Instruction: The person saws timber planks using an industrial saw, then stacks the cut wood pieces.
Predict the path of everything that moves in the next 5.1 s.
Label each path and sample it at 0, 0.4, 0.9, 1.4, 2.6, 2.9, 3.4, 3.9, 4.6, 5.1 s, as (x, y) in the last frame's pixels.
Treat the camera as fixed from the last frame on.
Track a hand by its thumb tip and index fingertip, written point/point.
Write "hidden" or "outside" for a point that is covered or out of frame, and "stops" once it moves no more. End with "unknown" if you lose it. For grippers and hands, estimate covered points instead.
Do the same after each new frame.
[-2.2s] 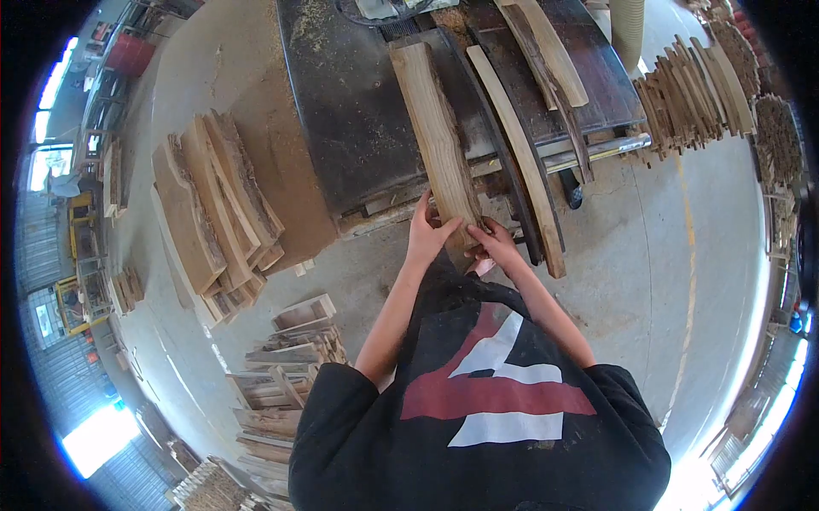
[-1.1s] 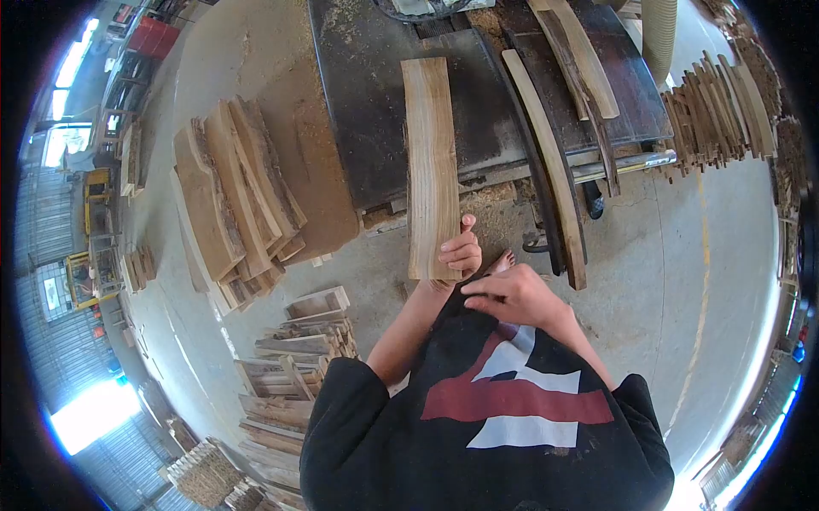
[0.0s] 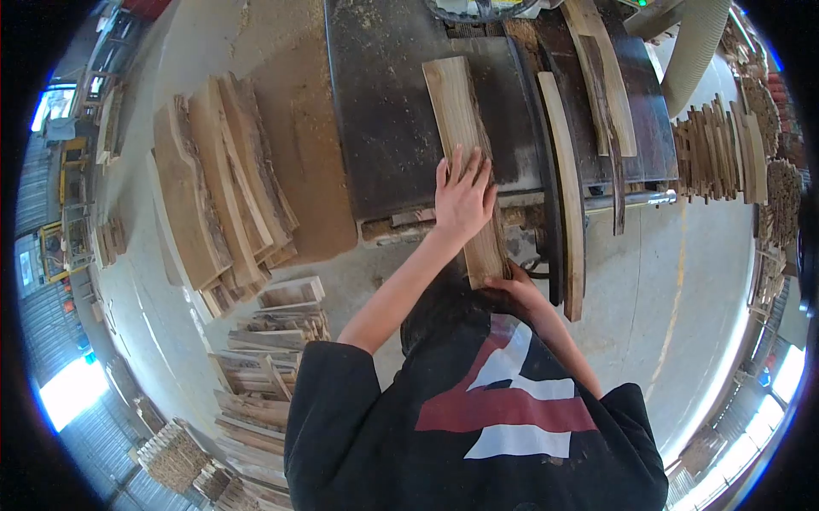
pale plank with dark bark edge: (466, 166) (471, 165) (469, 162) (436, 120) hidden hidden hidden hidden hidden hidden
brown plank with wavy edge: (186, 194) (186, 194) (186, 194) (186, 194) (186, 194) (186, 194) (186, 194) (363, 166) (506, 134) (496, 76)
left hand: (492, 186)/(484, 160) (457, 93)/(447, 71) (480, 180)/(465, 149) (357, 136)/(361, 131) (352, 113)/(349, 122) (350, 128)/(340, 118) (230, 220)/(169, 210) (364, 248)/(376, 213) (537, 194)/(514, 161) (522, 96)/(489, 64)
right hand: (486, 278)/(491, 256) (488, 273)/(496, 253) (491, 273)/(501, 249) (476, 227)/(483, 202) (321, 65)/(319, 69) (472, 99)/(462, 97) (493, 175)/(484, 166) (464, 258)/(441, 254) (542, 236)/(520, 239) (530, 141)/(513, 160)

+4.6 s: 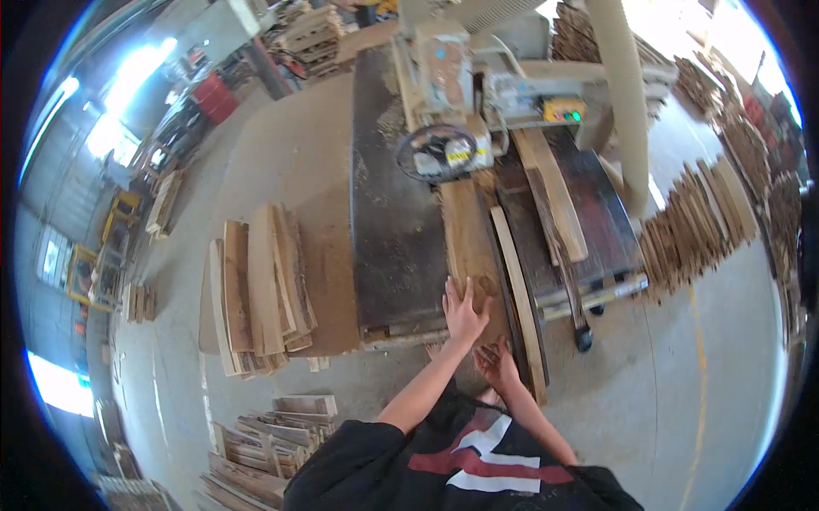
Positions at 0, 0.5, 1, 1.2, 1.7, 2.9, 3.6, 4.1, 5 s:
brown plank with wavy edge: (471, 262) (457, 215) (444, 192) (449, 188) hidden hidden hidden hidden hidden
smooth tan plank: (262, 281) (262, 281) (262, 281) (264, 276) (340, 300) (455, 283) (468, 235) (453, 206) hidden
wide tan plank with dark knot: (288, 272) (288, 272) (288, 272) (288, 272) (288, 272) (288, 272) (288, 272) (288, 272) (332, 284)
left hand: (489, 300)/(468, 278) (474, 229)/(450, 210) (318, 242)/(299, 230) (281, 294)/(255, 284) (317, 319)/(344, 298) (460, 295)/(452, 292) (476, 247)/(467, 233) (429, 202)/(423, 189) (328, 314)/(324, 297)
right hand: (503, 337)/(488, 343) (487, 264)/(474, 280) (475, 209)/(467, 221) (468, 193)/(460, 204) (462, 312)/(457, 319) (478, 363)/(486, 346) (489, 299)/(478, 316) (470, 232)/(465, 249) (415, 310)/(415, 310)

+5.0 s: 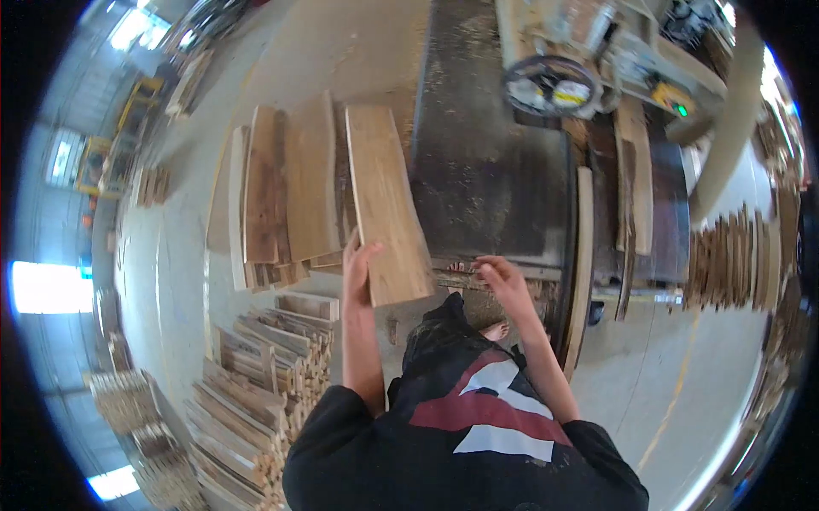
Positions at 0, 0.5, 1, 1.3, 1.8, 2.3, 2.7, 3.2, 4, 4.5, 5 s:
brown plank with wavy edge: hidden hidden hidden hidden hidden hidden hidden outside (380, 26) (417, 49) (532, 220)
wide tan plank with dark knot: (386, 204) (499, 238) (544, 234) (545, 215) (545, 200) (544, 160) (546, 160) (545, 149) hidden hidden hidden
left hand: (381, 247)/(375, 221) (500, 279)/(490, 251) (550, 268)/(539, 235) (552, 257)/(539, 223) (555, 243)/(539, 209) (544, 162)/(537, 140) (539, 162)/(523, 139) (527, 135)/(516, 121) (351, 69)/(331, 58) (442, 100)/(419, 89) (484, 267)/(505, 270)
right hand: (485, 264)/(480, 258) (504, 327)/(512, 312) (538, 313)/(548, 299) (545, 301)/(554, 287) (544, 287)/(555, 274) (550, 218)/(560, 212) (549, 220)/(557, 215) (551, 191)/(559, 186) (529, 147)/(537, 143) (528, 148)/(532, 147) (517, 290)/(521, 276)

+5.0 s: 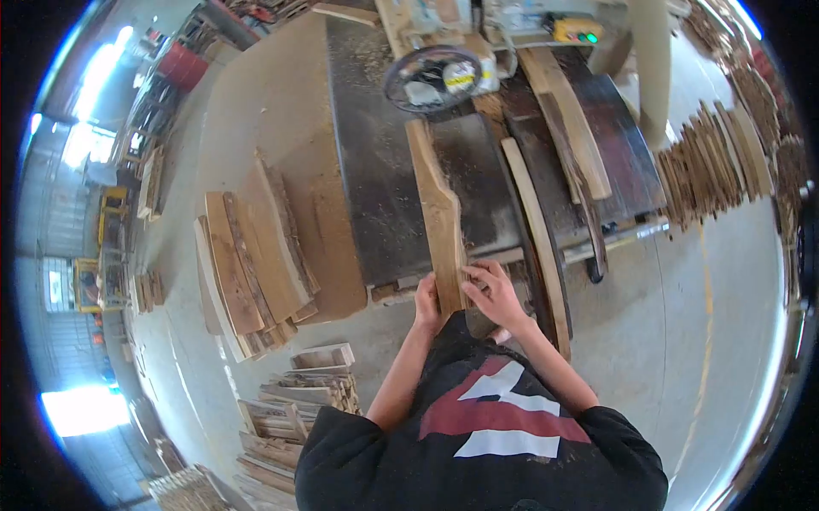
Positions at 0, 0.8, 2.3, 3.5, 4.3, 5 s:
brown plank with wavy edge: (440, 217) (486, 175) hidden hidden hidden hidden
smooth tan plank: (346, 14) (346, 14) (346, 14) (410, 181) (489, 160) (458, 117)
wide tan plank with dark knot: hidden hidden hidden (335, 27) (335, 27) (349, 76)
left hand: (434, 273)/(458, 269) (497, 208)/(488, 189) (370, 51)/(363, 40) (438, 270)/(423, 239) (492, 186)/(474, 173) (368, 115)/(352, 107)
right hand: (467, 285)/(469, 270) (508, 261)/(495, 276) (475, 134)/(465, 160) (441, 271)/(446, 277) (504, 228)/(494, 251) (476, 137)/(466, 155)

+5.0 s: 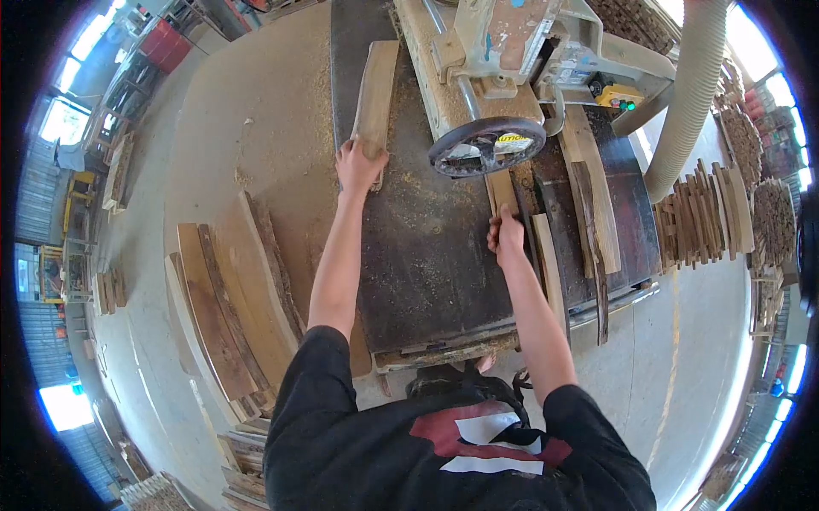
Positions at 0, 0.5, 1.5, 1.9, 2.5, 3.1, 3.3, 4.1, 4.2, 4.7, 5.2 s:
wide tan plank with dark knot: (374, 112) (468, 280) (548, 301) (520, 220) (473, 188) hidden hidden hidden hidden hidden hidden
reddish-brown plank: (211, 314) (211, 314) (211, 314) (211, 314) (211, 314) (218, 295) (233, 298) (459, 318) (476, 312) (502, 283) (503, 247)
left hand: (382, 157)/(362, 142) (463, 309)/(443, 296) (530, 289)/(512, 267) (512, 214)/(495, 194) (289, 218)/(263, 209) (230, 338)/(207, 333) (254, 330)/(227, 329) (451, 372)/(472, 356) (470, 364)/(471, 345) (523, 340)/(499, 323) (532, 302)/(492, 282)
right hand: (505, 203)/(492, 223) (486, 298)/(485, 304) (524, 339)/(507, 352) (512, 271)/(504, 289) (498, 183)/(486, 201) (481, 203)/(476, 215) (496, 237)/(487, 244) (494, 419)/(486, 399) (508, 417)/(496, 399) (526, 375)/(521, 378) (526, 346)/(507, 361)

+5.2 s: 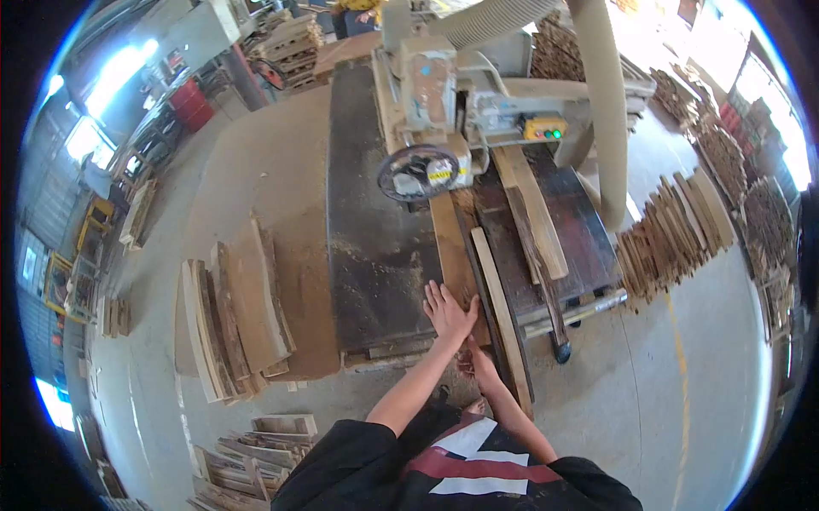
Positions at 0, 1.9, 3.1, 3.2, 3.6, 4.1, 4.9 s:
narrow pale plank: (197, 332) hidden (461, 274) (460, 266) (450, 237) (432, 218) hidden
left hand: (474, 298)/(438, 283) (219, 339)/(202, 328) (474, 311)/(456, 299) (470, 299)/(452, 288) (462, 252)/(440, 245) (440, 236)/(430, 222) (219, 352)/(214, 356)
right hand: (473, 339)/(460, 358) (431, 218)/(423, 228) (483, 354)/(466, 360) (479, 344)/(462, 355) (469, 299)/(454, 318) (456, 248)/(444, 262) (427, 248)/(424, 257)

